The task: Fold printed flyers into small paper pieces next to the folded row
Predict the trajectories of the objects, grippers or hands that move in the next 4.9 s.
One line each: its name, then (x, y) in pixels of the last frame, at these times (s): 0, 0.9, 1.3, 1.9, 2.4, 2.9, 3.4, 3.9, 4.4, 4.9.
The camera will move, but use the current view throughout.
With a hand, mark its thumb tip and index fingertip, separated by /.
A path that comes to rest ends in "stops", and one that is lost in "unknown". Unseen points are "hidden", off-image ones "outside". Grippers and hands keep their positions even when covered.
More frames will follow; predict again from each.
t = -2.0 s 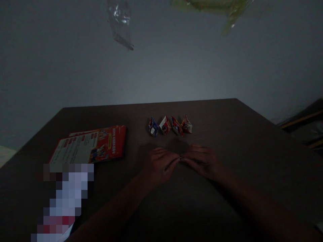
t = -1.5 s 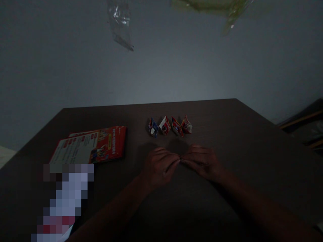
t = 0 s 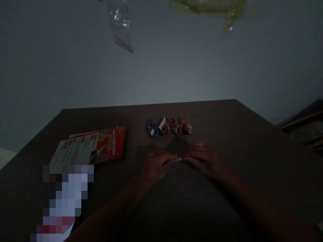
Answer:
folded red and white paper boat: (181, 159) (181, 161) (180, 159) (180, 159) (180, 159) (180, 157) (178, 155) (180, 154) stops
left hand: (177, 161)/(180, 159) (177, 161)/(181, 159) (176, 158)/(180, 156) (175, 154)/(177, 157) (176, 155)/(177, 160) (174, 153)/(176, 154) (177, 158)/(176, 151) (179, 160)/(177, 147) (176, 156)/(178, 148) (172, 158)/(176, 150)
right hand: (186, 160)/(183, 159) (186, 159)/(180, 159) (185, 157)/(181, 157) (186, 155)/(183, 156) (184, 154)/(182, 158) (184, 153)/(183, 156) (182, 157)/(181, 154) (184, 157)/(182, 146) (185, 156)/(184, 140) (181, 157)/(181, 135)

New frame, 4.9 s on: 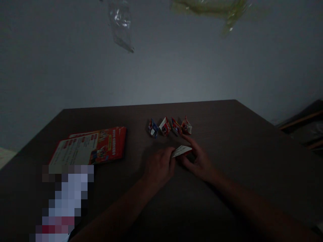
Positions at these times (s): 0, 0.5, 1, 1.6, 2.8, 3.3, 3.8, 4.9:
left hand: (173, 158)/(176, 150) (173, 156)/(175, 154) (174, 156)/(174, 154) (181, 158)/(181, 156) (175, 151)/(181, 149) (173, 148)/(182, 149) (173, 149)/(181, 149) (174, 150)/(179, 146)
right hand: (181, 157)/(181, 136) (180, 158)/(177, 139) (179, 158)/(176, 140) (180, 158)/(179, 142) (184, 157)/(178, 148) (183, 157)/(177, 149) (182, 159)/(175, 152) (183, 156)/(176, 154)

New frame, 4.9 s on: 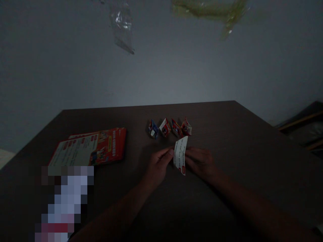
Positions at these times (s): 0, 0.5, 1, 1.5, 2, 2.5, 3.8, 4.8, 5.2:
folded red and white paper boat: (180, 155) (182, 157) (179, 156) (178, 157) (174, 154) (170, 148) (176, 125) (172, 126) (171, 127)
left hand: (174, 151)/(179, 147) (178, 153)/(185, 148) (174, 150)/(179, 150) (175, 151)/(175, 161) (170, 148)/(172, 153) (164, 144)/(167, 147) (169, 148)/(172, 152) (172, 152)/(176, 157) (175, 177)/(171, 182)
right hand: (183, 158)/(176, 155) (183, 156)/(178, 156) (181, 158)/(175, 157) (181, 160)/(177, 162) (179, 160)/(175, 153) (176, 174)/(176, 163) (183, 139)/(181, 139) (175, 138)/(176, 138) (160, 151)/(161, 153)

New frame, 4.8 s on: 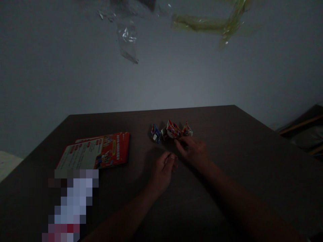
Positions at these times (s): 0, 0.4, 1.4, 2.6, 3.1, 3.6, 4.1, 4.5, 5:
red and blue printed flyer: (95, 153) (95, 153) (89, 156) (87, 157) (110, 173) (154, 179) (168, 178) (170, 174) (170, 170)
left hand: (174, 155)/(178, 161) (177, 180)/(174, 185) (112, 162)/(113, 159) (110, 157)/(109, 161) (135, 178)/(138, 180) (168, 209)/(174, 200) (172, 203)/(177, 196) (165, 188)/(168, 191) (160, 176)/(157, 186)
right hand: (177, 142)/(178, 142) (163, 155)/(164, 157) (163, 173)/(163, 175) (165, 172)/(164, 174) (165, 175)/(162, 171) (176, 186)/(168, 185) (188, 170)/(181, 172) (188, 177)/(180, 156) (187, 170)/(182, 147)

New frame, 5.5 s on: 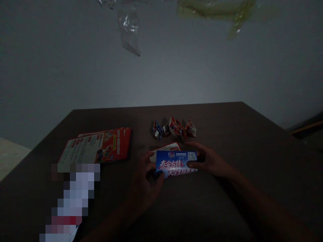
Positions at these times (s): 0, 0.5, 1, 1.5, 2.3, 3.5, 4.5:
red and blue printed flyer: (175, 163) (176, 162) (171, 158) (176, 167) (177, 178) (180, 166) (181, 169)
left hand: (162, 173)/(155, 155) (161, 169)/(155, 152) (157, 163)/(149, 151) (154, 162)/(148, 151) (168, 165)/(169, 164) (168, 163)/(169, 166) (169, 163)/(170, 168)
right hand: (189, 167)/(185, 145) (187, 165)/(183, 146) (188, 161)/(185, 160) (188, 163)/(186, 166) (187, 172)/(188, 172) (180, 160)/(183, 149) (179, 163)/(182, 154)

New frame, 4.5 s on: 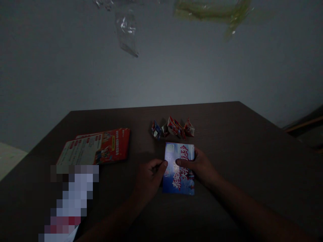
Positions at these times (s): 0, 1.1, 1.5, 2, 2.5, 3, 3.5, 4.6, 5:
left hand: (168, 162)/(168, 168) (165, 161)/(166, 166) (164, 161)/(166, 166) (165, 161)/(167, 166) (166, 161)/(167, 166) (165, 161)/(167, 162) (165, 161)/(166, 162) (160, 158)/(160, 163) (160, 158)/(161, 162)
right hand: (178, 163)/(180, 153) (179, 161)/(180, 161) (179, 160)/(179, 160) (179, 159)/(179, 157) (179, 159)/(179, 157) (179, 160)/(180, 159) (180, 161)/(180, 159) (184, 158)/(183, 157) (185, 155)/(184, 157)

